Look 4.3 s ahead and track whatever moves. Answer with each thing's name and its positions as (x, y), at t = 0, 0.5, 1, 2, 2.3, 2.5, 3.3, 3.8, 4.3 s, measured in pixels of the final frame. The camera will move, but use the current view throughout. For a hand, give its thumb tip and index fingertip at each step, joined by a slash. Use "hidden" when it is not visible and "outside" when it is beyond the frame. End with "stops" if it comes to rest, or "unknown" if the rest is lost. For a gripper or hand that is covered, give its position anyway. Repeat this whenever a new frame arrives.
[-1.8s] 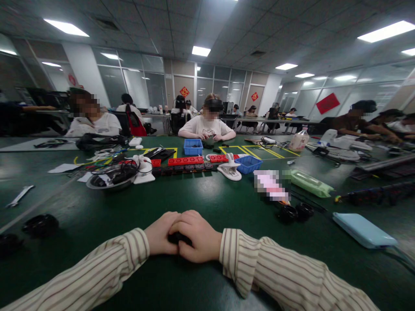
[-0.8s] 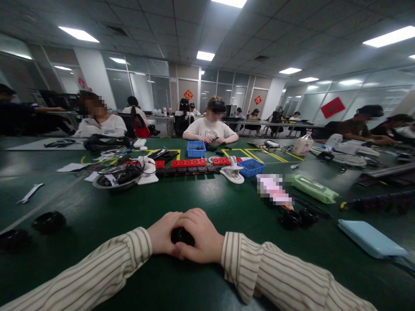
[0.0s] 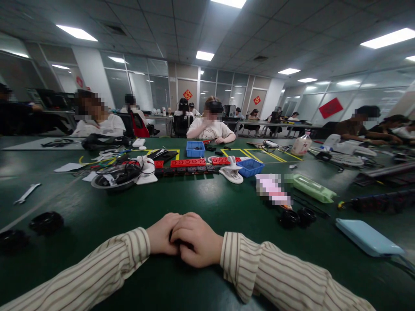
right hand: (180, 250)/(173, 246) (175, 245)/(178, 232) (177, 249)/(173, 237) (176, 249)/(172, 233) (172, 244)/(180, 227) (177, 245)/(177, 232) (174, 243)/(180, 228) (180, 251)/(179, 253) (173, 243)/(180, 230)

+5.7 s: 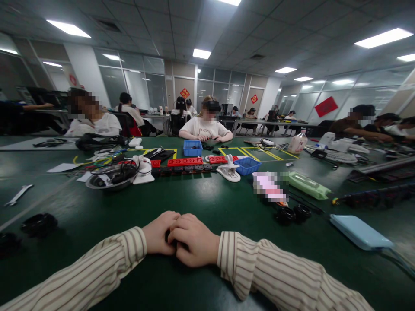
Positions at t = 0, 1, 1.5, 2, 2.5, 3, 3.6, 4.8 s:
black plastic cap nut: hidden hidden (182, 232) (179, 242) (183, 231) (179, 240) (183, 234) (182, 239)
right hand: (176, 250)/(170, 246) (174, 247)/(168, 238) (171, 241)/(176, 228) (171, 250)/(169, 240) (170, 243)/(179, 229) (176, 246)/(168, 238) (174, 239)/(175, 231) (177, 246)/(170, 236)

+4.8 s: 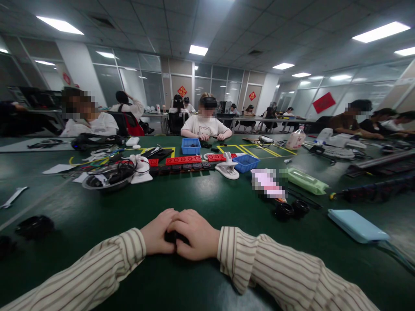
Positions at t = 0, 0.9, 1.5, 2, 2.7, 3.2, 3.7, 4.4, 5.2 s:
left hand: (175, 246)/(185, 226) (175, 247)/(185, 230) (177, 246)/(184, 229) (181, 257)/(188, 222) (176, 247)/(186, 232) (181, 249)/(186, 225) (178, 250)/(186, 230) (177, 244)/(184, 229) (180, 245)/(182, 228)
right hand: (175, 245)/(169, 235) (175, 246)/(171, 237) (171, 243)/(174, 231) (169, 250)/(170, 231) (174, 248)/(170, 245) (167, 246)/(175, 228) (174, 248)/(169, 243) (173, 243)/(172, 234) (166, 249)/(174, 231)

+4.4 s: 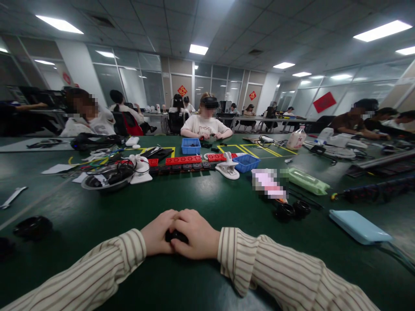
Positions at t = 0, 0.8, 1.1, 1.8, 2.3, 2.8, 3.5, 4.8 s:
black threaded plastic fitting body: (170, 236) (171, 235) (168, 234) (172, 233) (169, 239) (172, 231) (178, 224) (206, 206)
black plastic cap nut: (180, 237) (180, 235) (181, 234) (181, 232) (179, 241) (181, 229) (204, 206) (294, 261)
left hand: (176, 246)/(184, 230) (180, 246)/(182, 229) (175, 246)/(185, 232) (176, 246)/(185, 228) (178, 254)/(187, 227) (178, 245)/(184, 225) (180, 236)/(180, 210) (174, 243)/(179, 208)
right hand: (173, 244)/(172, 235) (166, 250)/(174, 232) (174, 247)/(170, 244) (170, 242)/(174, 229) (171, 250)/(170, 237) (169, 242)/(179, 225) (203, 210)/(204, 200) (286, 263)/(284, 244)

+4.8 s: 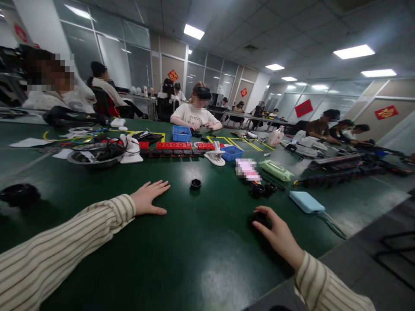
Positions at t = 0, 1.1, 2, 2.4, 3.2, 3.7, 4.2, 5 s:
black threaded plastic fitting body: (195, 184) hidden hidden (266, 201) (264, 191) (268, 189) (264, 191) (273, 189)
black plastic cap nut: (259, 220) (269, 198) stops
left hand: (167, 211)/(171, 186) (175, 216)/(175, 198) (172, 219)/(176, 201) stops
right hand: (253, 221)/(254, 210) (185, 181)/(189, 177) unknown

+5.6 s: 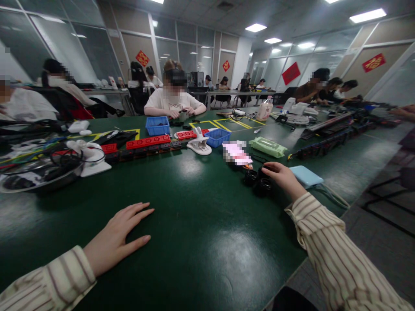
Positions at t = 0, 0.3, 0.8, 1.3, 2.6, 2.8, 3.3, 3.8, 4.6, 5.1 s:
black threaded plastic fitting body: (265, 171) (265, 171) (263, 168) (260, 171) (255, 165) (255, 166) (255, 170) (255, 171) (255, 173) (257, 169)
right hand: (262, 167)/(263, 165) (263, 168)/(263, 165) (252, 168)/(257, 164) (258, 161)/(255, 159) (251, 155)/(252, 165) (250, 155)/(250, 164) (247, 166)/(248, 169) (248, 175)/(252, 176) (259, 157)/(264, 154) (250, 172)/(248, 165)

